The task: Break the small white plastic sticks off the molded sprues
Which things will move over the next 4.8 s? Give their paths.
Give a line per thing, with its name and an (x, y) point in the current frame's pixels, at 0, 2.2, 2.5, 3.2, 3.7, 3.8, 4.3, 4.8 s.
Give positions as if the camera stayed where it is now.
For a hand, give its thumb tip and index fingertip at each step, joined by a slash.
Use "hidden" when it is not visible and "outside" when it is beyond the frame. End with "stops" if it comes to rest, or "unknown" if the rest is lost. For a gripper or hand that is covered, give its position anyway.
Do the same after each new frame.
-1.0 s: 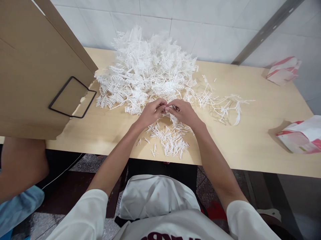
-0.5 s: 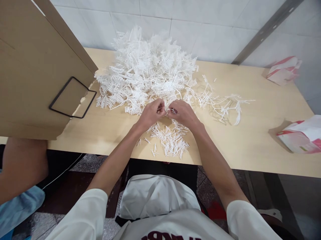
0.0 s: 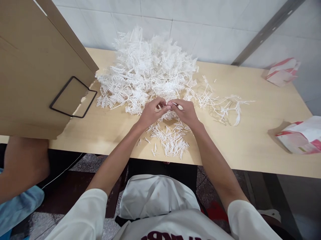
small bunch of white plastic sprue pieces: (175, 106) (183, 104) (183, 100) (174, 101) (176, 106) (176, 107) (176, 108) (181, 102)
right hand: (169, 105)/(166, 106) (174, 100)/(172, 101) (176, 98)/(174, 99) (168, 105)/(171, 100) (170, 107)/(170, 110) (170, 108)/(171, 111) (171, 109)/(170, 112) (175, 99)/(175, 103)

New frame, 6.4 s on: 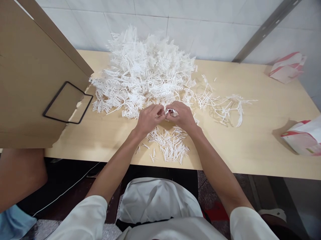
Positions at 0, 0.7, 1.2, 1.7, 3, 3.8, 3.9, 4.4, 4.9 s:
small bunch of white plastic sprue pieces: (171, 112) (173, 106) (172, 111) (169, 112) (171, 113) (177, 104) (180, 104) (174, 107) (174, 111)
left hand: (162, 112)/(163, 112) (166, 108)/(167, 107) (159, 111)/(165, 111) (158, 112)/(161, 112) (161, 111)/(162, 111) (168, 108)/(167, 108) (167, 107)/(167, 108) (165, 109)/(166, 109) (161, 110)/(163, 111)
right hand: (169, 112)/(165, 111) (168, 107)/(167, 106) (167, 113)/(165, 112) (170, 114)/(170, 115) (169, 111)/(167, 114) (169, 104)/(169, 102) (169, 104)/(170, 99) (167, 109)/(167, 108) (171, 111)/(169, 112)

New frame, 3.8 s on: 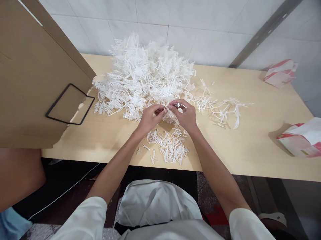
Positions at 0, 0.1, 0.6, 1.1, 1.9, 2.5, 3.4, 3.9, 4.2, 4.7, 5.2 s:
small bunch of white plastic sprue pieces: (177, 107) (180, 106) (174, 109) (174, 113) (170, 109) (171, 112) (171, 113) (171, 121) (171, 120) (170, 117) (171, 118)
left hand: (168, 110)/(167, 111) (168, 109)/(167, 110) (165, 111)/(166, 111) (162, 112)/(163, 113) (164, 108)/(165, 109) (165, 107)/(167, 107) (163, 112)/(165, 113) (167, 110)/(167, 114) (167, 110)/(167, 113) (163, 111)/(166, 111) (162, 115)/(166, 115)
right hand: (169, 106)/(169, 104) (169, 106)/(170, 101) (167, 111)/(167, 110) (171, 113)/(169, 114) (167, 110)/(166, 109) (166, 111)/(165, 113) (168, 112)/(165, 113) (162, 117)/(168, 120) (166, 116)/(168, 120) (171, 112)/(169, 116) (167, 115)/(169, 118)

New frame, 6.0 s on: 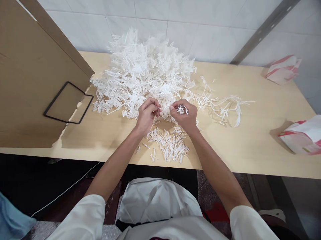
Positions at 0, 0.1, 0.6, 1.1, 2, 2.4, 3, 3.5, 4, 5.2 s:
small bunch of white plastic sprue pieces: (182, 110) (181, 110) (172, 111) (171, 112) (171, 110) (172, 110) (167, 115) (172, 114) (168, 107) (166, 104)
left hand: (158, 108)/(158, 107) (157, 106)/(160, 106) (167, 107)/(168, 111) (166, 107)/(163, 113) (169, 108)/(170, 104) (167, 107)/(166, 107) (160, 112)/(162, 112) (155, 103)/(157, 102) (173, 110)/(168, 112) (164, 105)/(165, 103)
right hand: (172, 107)/(172, 108) (170, 107)/(170, 107) (168, 111)/(166, 111) (166, 111)/(164, 112) (171, 107)/(166, 107) (170, 108)/(166, 108) (166, 111)/(167, 116) (166, 109)/(166, 111) (174, 99)/(172, 99) (164, 110)/(166, 103)

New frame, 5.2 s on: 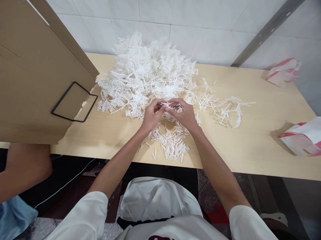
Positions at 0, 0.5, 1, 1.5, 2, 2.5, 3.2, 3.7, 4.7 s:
small bunch of white plastic sprue pieces: (168, 104) (169, 106) (171, 111) (172, 109) (171, 111) (175, 108) (170, 107) (170, 112) (176, 107)
left hand: (166, 105)/(166, 103) (167, 106)/(166, 103) (166, 108)/(168, 106) (166, 108)/(166, 109) (164, 108)/(169, 108) (166, 105)/(166, 106) (169, 105)/(169, 104) (167, 108)/(165, 111) (173, 110)/(169, 109)
right hand: (166, 110)/(168, 103) (168, 108)/(168, 105) (171, 109)/(168, 109) (169, 108)/(167, 108) (170, 109)/(168, 111) (171, 107)/(169, 109) (168, 108)/(166, 107) (168, 109)/(168, 113) (170, 106)/(172, 107)

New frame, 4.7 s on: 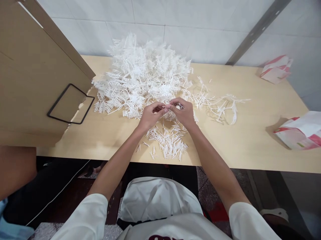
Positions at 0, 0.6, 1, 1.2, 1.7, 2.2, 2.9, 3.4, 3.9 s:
small bunch of white plastic sprue pieces: (173, 106) (169, 108) (167, 112) (167, 112) (170, 108) (174, 105) (169, 108) (167, 110) (171, 104)
left hand: (169, 109)/(166, 108) (162, 108)/(164, 108) (156, 112)/(163, 113) (156, 112)/(163, 113) (158, 111)/(165, 113) (168, 108)/(166, 108) (164, 108)/(164, 111) (160, 112)/(163, 113) (163, 104)/(163, 103)
right hand: (166, 105)/(169, 106) (165, 110)/(164, 110) (167, 113)/(167, 115) (168, 113)/(168, 116) (167, 109)/(167, 111) (166, 105)/(168, 105) (167, 109)/(164, 107) (168, 111)/(166, 111) (165, 105)/(167, 101)

